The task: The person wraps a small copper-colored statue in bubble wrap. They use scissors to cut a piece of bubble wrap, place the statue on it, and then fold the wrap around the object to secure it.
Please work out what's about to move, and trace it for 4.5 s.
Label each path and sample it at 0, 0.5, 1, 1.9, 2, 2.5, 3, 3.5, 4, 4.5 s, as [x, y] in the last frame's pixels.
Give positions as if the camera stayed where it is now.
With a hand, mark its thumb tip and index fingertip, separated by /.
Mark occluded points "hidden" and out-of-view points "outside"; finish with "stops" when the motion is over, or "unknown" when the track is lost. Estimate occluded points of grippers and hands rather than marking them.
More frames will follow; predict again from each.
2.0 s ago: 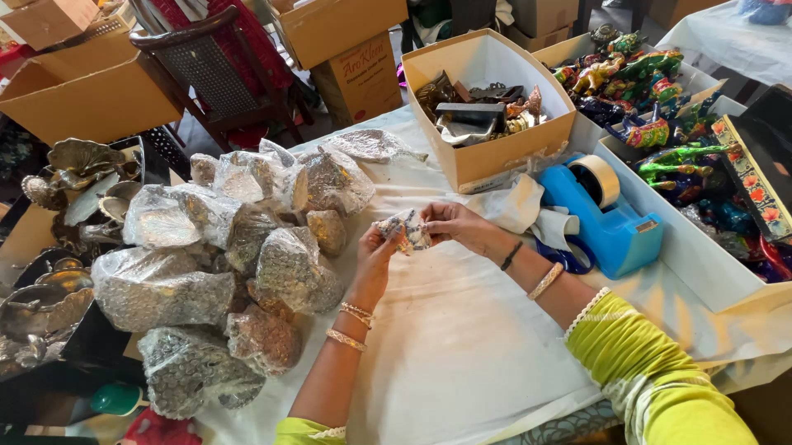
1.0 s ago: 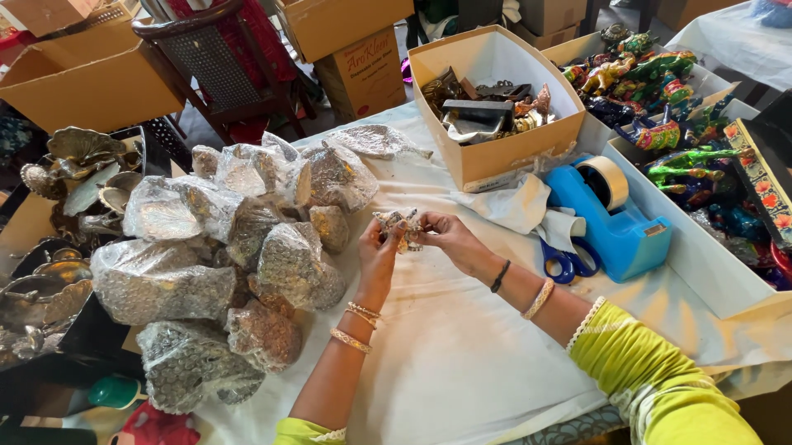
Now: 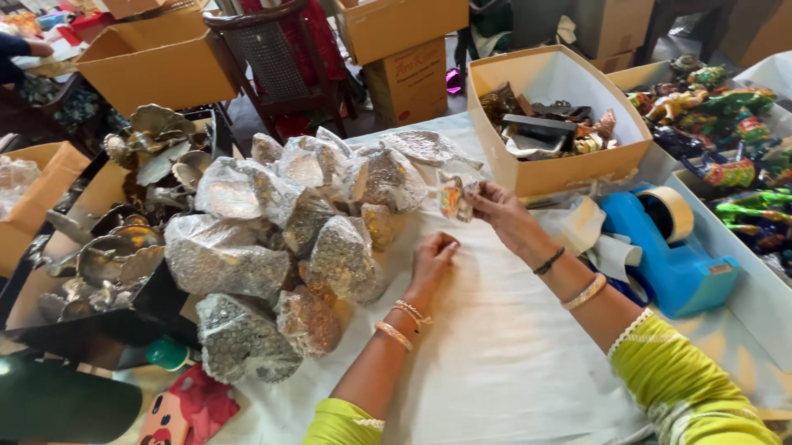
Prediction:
small bubble-wrapped figurine: [455, 198] [331, 148] [303, 151] [288, 154] [291, 158] [297, 131] [316, 151] [329, 135] [443, 137] [435, 147]
left hand: [456, 245]/[457, 246] [466, 250]/[466, 242] [469, 255]/[459, 235] [473, 252]/[462, 239] [471, 249]/[460, 235] [481, 241]/[467, 225] [484, 239]/[474, 220] [474, 251]/[472, 243] stops
right hand: [473, 193]/[471, 193] [341, 150]/[341, 139] [302, 151]/[307, 134] [280, 162]/[265, 151] [290, 167]/[272, 158] [314, 130]/[304, 109] [331, 156]/[320, 142] [340, 144]/[338, 132] [442, 138]/[442, 125] [440, 153]/[442, 150]

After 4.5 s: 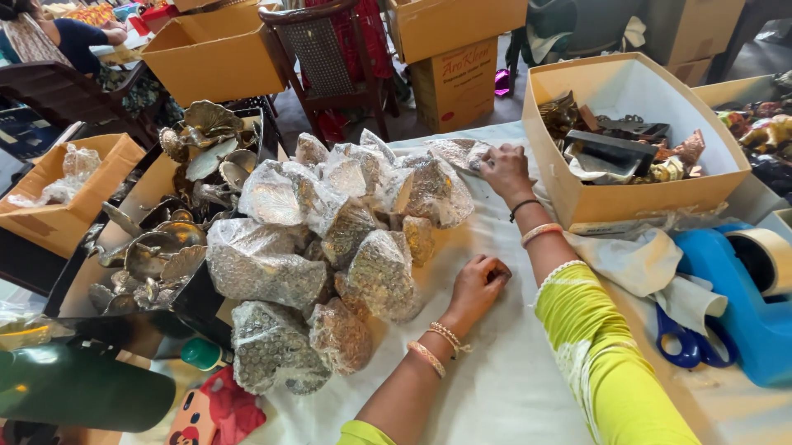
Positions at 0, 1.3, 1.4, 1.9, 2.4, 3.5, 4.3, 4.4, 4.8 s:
copper-colored statue: [684, 151] [646, 150] [648, 145] [682, 116] [546, 194] [474, 275] [492, 271] [490, 266] [508, 289]
white wiping cloth: [643, 263] [643, 263] [643, 263] [643, 263] [643, 263] [467, 264] [529, 252] [521, 267] [531, 312]
left hand: [505, 277]/[506, 274] [494, 278]/[494, 276] [494, 280]/[494, 276] [494, 280]/[493, 276] [489, 250]/[497, 231] [458, 246]/[478, 235] [458, 241]/[480, 237] [454, 239]/[474, 231] [476, 247]/[492, 252]
right hand: [481, 164]/[484, 160] [658, 145]/[653, 141] [670, 137]/[664, 134] [726, 113]/[721, 106] [584, 187]/[580, 176] [478, 275]/[469, 243] [523, 235]/[519, 225] [512, 245]/[511, 245] [494, 298]/[486, 296]

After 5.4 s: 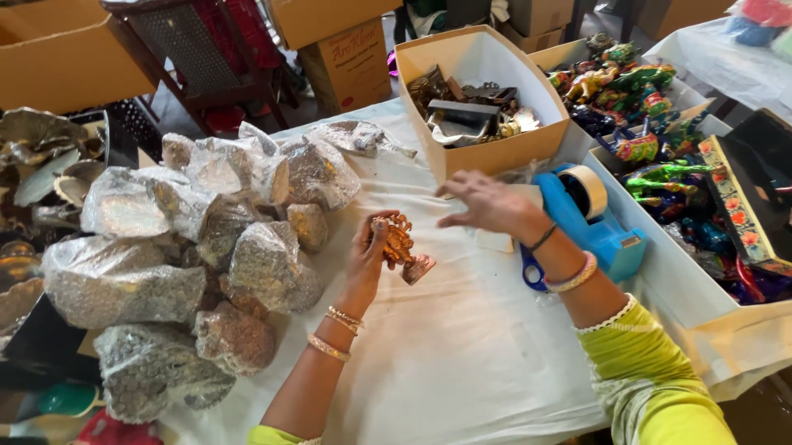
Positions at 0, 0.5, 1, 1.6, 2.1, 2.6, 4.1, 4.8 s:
copper-colored statue: [401, 245] [403, 224] [406, 220] [401, 202] [415, 205] stops
left hand: [381, 222]/[395, 215] [377, 222]/[374, 207] [391, 275]/[367, 236] outside outside outside outside outside
right hand: [442, 233]/[441, 200] [407, 230]/[404, 210] [411, 226]/[405, 202] [406, 215]/[397, 196] unknown

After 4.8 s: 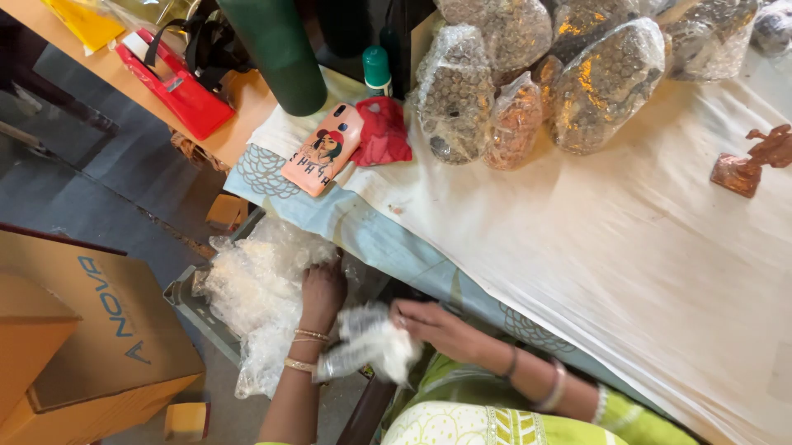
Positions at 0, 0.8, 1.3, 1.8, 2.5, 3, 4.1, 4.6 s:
clear bubble wrap sheet: [371, 342] [688, 204] [690, 219] [708, 201] [731, 213] [711, 230] [730, 230] [749, 227]
left hand: [342, 274]/[341, 257] [520, 286]/[545, 257] [696, 177]/[689, 162] [661, 149]/[655, 135] [711, 185]/[723, 168] [768, 181]/[767, 161] [730, 192]/[730, 185] [749, 201]/[740, 185]
right hand: [399, 320]/[403, 330] [760, 208]/[742, 188] [776, 183]/[752, 175] outside [780, 216]/outside [762, 214]/[785, 184] [756, 208]/[786, 191] [791, 213]/outside

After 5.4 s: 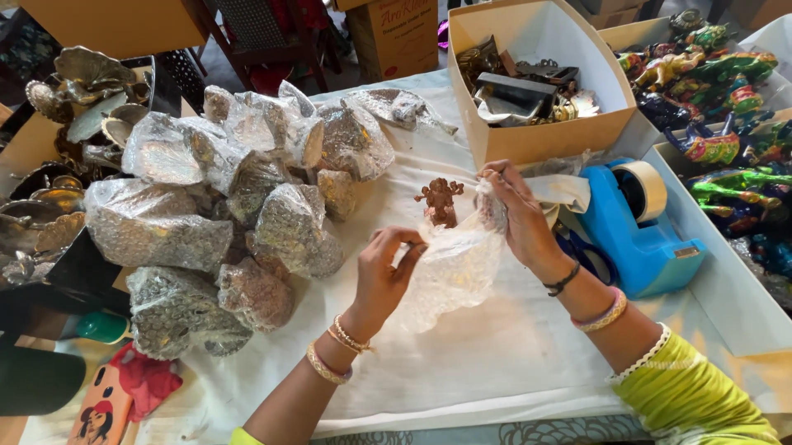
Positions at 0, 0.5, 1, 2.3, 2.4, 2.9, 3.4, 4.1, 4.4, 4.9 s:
clear bubble wrap sheet: [450, 266] [434, 288] [431, 286] [426, 258] [425, 258] [436, 266] [436, 267] [428, 289] [420, 292] [417, 301]
left hand: [427, 249]/[417, 244] [416, 242]/[407, 240] [405, 237]/[398, 227] [389, 222]/[377, 207] [382, 221]/[369, 204] [398, 238]/[392, 219] [379, 231]/[371, 213] [420, 246]/[414, 240] [409, 243]/[401, 243] [416, 242]/[406, 229]
right hand: [493, 176]/[489, 176] [435, 246]/[444, 239] [440, 243]/[441, 234] [478, 190]/[472, 199] [482, 184]/[477, 188] [529, 166]/[483, 180] [467, 206]/[472, 192] [440, 235]/[438, 221] [424, 259]/[430, 233] [421, 262]/[422, 237]

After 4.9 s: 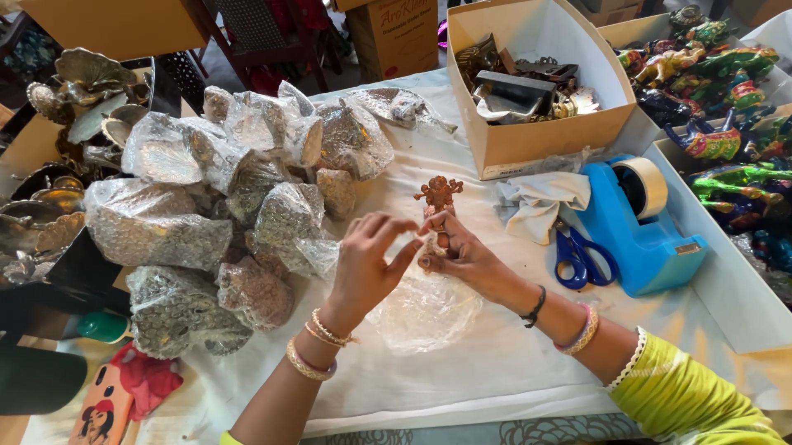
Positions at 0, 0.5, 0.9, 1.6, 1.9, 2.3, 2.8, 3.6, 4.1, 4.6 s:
clear bubble wrap sheet: [418, 299] [414, 299] [416, 294] [431, 276] [429, 272] [437, 288] [437, 280] [444, 249] [438, 274] [438, 287]
left hand: [416, 240]/[406, 228] [407, 232]/[393, 226] [419, 246]/[403, 225] [412, 238]/[403, 230] [407, 235]/[395, 224] [451, 304]/[430, 239] [406, 251]/[390, 236] [431, 283]/[421, 264] [422, 372]/[429, 346] [480, 309]/[488, 254]
right hand: [422, 260]/[423, 236] [420, 265]/[436, 258] [435, 236]/[436, 239] [468, 202]/[460, 211] [467, 200]/[468, 216] [484, 249]/[472, 202] [486, 247]/[478, 231] [519, 225]/[496, 216] [503, 245]/[487, 236] [529, 261]/[532, 256]

